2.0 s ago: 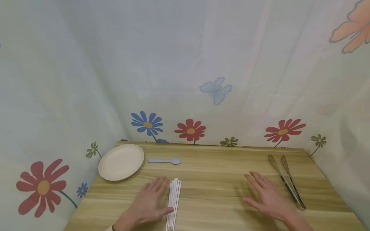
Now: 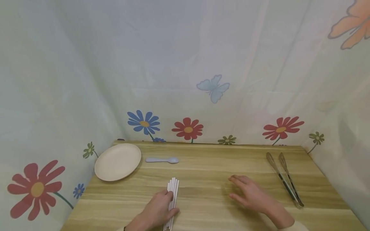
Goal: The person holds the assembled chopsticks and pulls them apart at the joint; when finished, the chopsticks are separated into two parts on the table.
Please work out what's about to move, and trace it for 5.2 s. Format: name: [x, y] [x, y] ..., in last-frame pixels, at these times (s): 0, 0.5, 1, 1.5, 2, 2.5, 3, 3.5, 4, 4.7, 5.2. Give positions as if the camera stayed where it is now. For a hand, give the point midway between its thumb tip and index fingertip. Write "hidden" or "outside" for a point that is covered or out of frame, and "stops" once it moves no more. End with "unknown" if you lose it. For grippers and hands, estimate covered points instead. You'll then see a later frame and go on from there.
white chopstick tip half: hidden hidden hidden hidden hidden [172, 203] [170, 202] [171, 200] [173, 198] [176, 196] [155, 184]
white chopstick handle half: [177, 191] [177, 191] [177, 191] [179, 190] [180, 191] [182, 189] [188, 190] [189, 190] [190, 191] [196, 193] [222, 179]
left hand: [173, 203] [172, 205] [170, 204] [169, 204] [168, 205] [170, 201] [172, 199] [173, 196] [176, 195] [179, 193] [155, 182]
right hand: [225, 184] [222, 183] [218, 184] [212, 184] [204, 185] [199, 186] [194, 187] [190, 188] [190, 190] [190, 190] [215, 177]

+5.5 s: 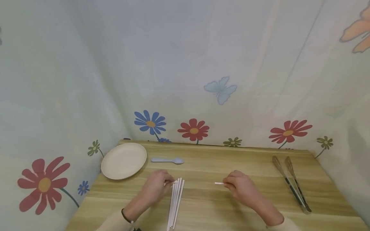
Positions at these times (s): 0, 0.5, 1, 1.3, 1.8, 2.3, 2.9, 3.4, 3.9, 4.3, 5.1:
white chopstick tip half: [168, 183] [174, 184] [178, 184] [180, 183] [184, 183] [187, 183] [191, 183] [196, 185] [198, 187] [200, 188] [201, 191]
white chopstick handle half: [224, 184] [228, 187] [231, 190] [232, 194] [233, 199] [235, 204] [238, 211] [240, 216] [241, 219] [241, 220] [241, 222]
left hand: [170, 181] [174, 182] [178, 182] [180, 181] [183, 181] [187, 180] [190, 180] [194, 184] [197, 186] [198, 187] [198, 190]
right hand: [219, 182] [222, 185] [224, 189] [225, 192] [227, 197] [229, 203] [231, 210] [234, 215] [236, 218] stops

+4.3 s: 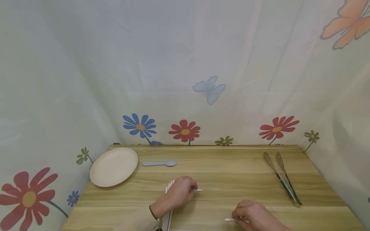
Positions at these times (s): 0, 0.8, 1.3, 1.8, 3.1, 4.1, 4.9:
white chopstick handle half: [235, 219] [235, 222] [234, 223] [234, 222] [233, 223] [232, 224] [232, 226]
left hand: [191, 188] [191, 191] [190, 192] [190, 193] [190, 193] [176, 195] [170, 204]

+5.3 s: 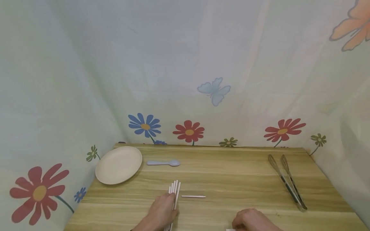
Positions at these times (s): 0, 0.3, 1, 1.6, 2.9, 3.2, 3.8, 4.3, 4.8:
white chopstick tip half: [173, 218] [173, 218] [173, 218] [172, 217] [170, 209] [170, 208] [171, 204] [172, 201] [174, 199]
white chopstick handle half: [178, 193] [178, 193] [178, 193] [176, 193] [177, 191] [179, 190] [182, 187] [186, 185] [190, 185]
left hand: [172, 204] [173, 207] [172, 207] [171, 206] [168, 206] [169, 203] [169, 199] [172, 195] [176, 194]
right hand: [228, 228] [228, 229] [228, 230] outside outside [230, 230] [225, 217] [219, 206] [214, 199]

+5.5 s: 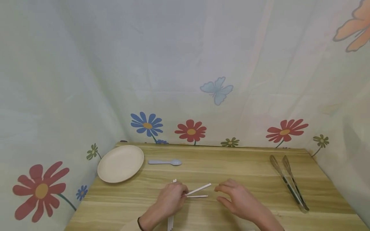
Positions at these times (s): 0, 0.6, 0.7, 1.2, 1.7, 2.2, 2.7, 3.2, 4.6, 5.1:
white chopstick tip half: [181, 196] [187, 195] [188, 194] [192, 194] [193, 194] [194, 193] [195, 192] [181, 181] [191, 184] [193, 184]
white chopstick handle half: [201, 188] [207, 191] [208, 192] [211, 192] [212, 193] [213, 192] [214, 191] [233, 183] [236, 193] [237, 197]
left hand: [183, 193] [190, 192] [191, 192] [194, 191] [196, 192] [197, 190] [197, 189] [178, 180] [190, 182] [192, 182]
right hand: [211, 193] [207, 192] [207, 192] [205, 193] [207, 192] [208, 190] [210, 189] [229, 183] [230, 192] [230, 195]

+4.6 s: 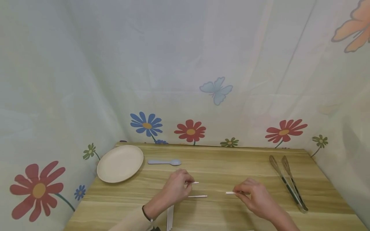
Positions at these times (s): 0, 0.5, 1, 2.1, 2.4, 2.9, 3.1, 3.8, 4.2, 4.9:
white chopstick tip half: [190, 184] [193, 184] [195, 184] [197, 186] [198, 187] [198, 189] [198, 190] [198, 192] stops
white chopstick handle half: [235, 193] [236, 197] [238, 201] [238, 208] [239, 211] [238, 215] [238, 217] [238, 220] stops
left hand: [189, 182] [192, 182] [194, 182] [196, 184] [196, 185] [195, 187] [195, 188] [195, 190] stops
right hand: [229, 192] [230, 195] [231, 199] [232, 207] [232, 209] [232, 214] [231, 215] [231, 218] stops

